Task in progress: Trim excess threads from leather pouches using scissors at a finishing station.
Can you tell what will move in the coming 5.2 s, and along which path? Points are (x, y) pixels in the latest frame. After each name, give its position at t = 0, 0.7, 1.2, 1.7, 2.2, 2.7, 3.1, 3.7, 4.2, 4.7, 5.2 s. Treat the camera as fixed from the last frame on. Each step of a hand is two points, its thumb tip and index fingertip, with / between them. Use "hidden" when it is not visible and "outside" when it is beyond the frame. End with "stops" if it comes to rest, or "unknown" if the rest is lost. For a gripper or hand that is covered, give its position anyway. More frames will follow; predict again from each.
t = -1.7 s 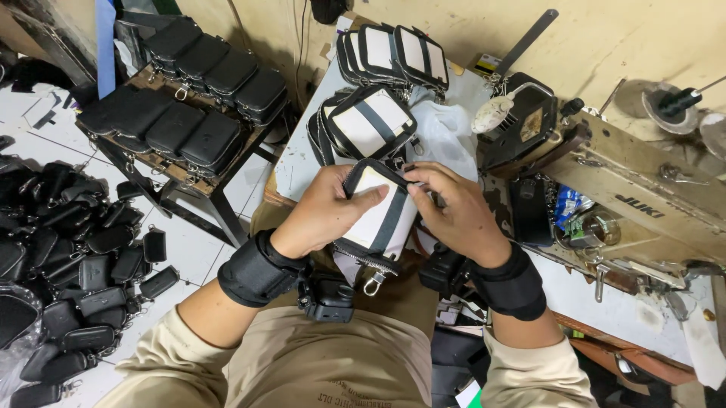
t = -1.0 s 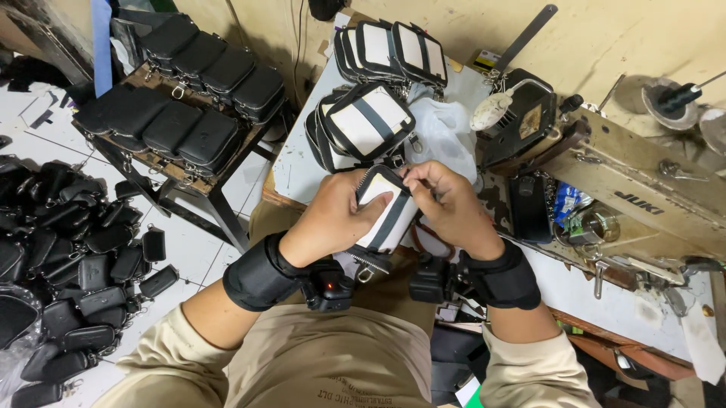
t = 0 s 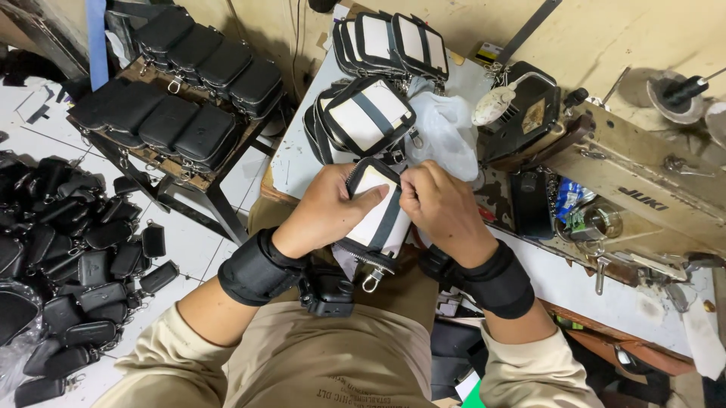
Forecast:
black leather zip pouch with white striped back: (377, 212) (375, 210) (375, 208) (373, 209) (371, 209) (374, 207) (394, 182) (389, 148) (369, 137) (374, 135) (359, 142)
left hand: (380, 186)/(379, 196) (383, 179)/(382, 177) (381, 181)/(379, 180) (379, 181)/(379, 179) (377, 184)/(377, 181) (376, 181)/(376, 177) (378, 200)/(396, 198) (353, 184)/(336, 132) (355, 186)/(356, 156) (363, 180)/(364, 145) (353, 168)/(352, 138)
right hand: (409, 180)/(407, 183) (415, 185)/(411, 177) (414, 186)/(417, 176) (421, 182)/(418, 179) (413, 184)/(413, 187) (424, 178)/(420, 175) (458, 165)/(428, 154) (445, 163)/(467, 138) (446, 213)/(459, 190) (438, 239)/(443, 218) (439, 255)/(435, 221)

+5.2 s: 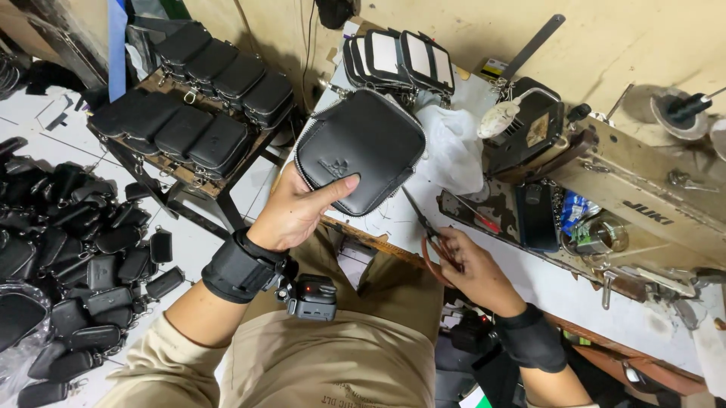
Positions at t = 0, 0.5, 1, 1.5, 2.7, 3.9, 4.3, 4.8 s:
black leather zip pouch with white striped back: (361, 152) (364, 154) (367, 157) (365, 155) (370, 159) (371, 96) (376, 109) (376, 109)
scissors with red-brown handles: (432, 236) (458, 239) (445, 232) (445, 233) (450, 238) (445, 231) (448, 216) (443, 211)
left hand: (354, 177)/(355, 149) (363, 178)/(362, 158) (369, 182)/(371, 160) (363, 184)/(365, 164) (368, 193)/(366, 175) (340, 103)/(347, 100) (321, 108)/(377, 90) (408, 58)/(392, 46)
right hand: (442, 265)/(438, 231) (444, 259)/(464, 227) (447, 256)/(449, 222) (448, 257)/(452, 223) (453, 258)/(456, 227) (445, 255)/(450, 225) (447, 247)/(449, 218) (447, 254)/(452, 222)

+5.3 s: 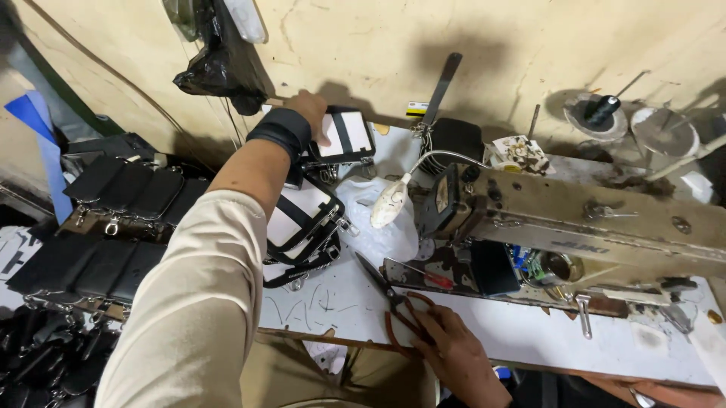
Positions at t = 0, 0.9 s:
black leather zip pouch with white striped back: (343, 135) (286, 332)
left hand: (327, 148)/(310, 119) (240, 314)/(243, 298)
right hand: (417, 342)/(417, 312) (359, 316)/(380, 257)

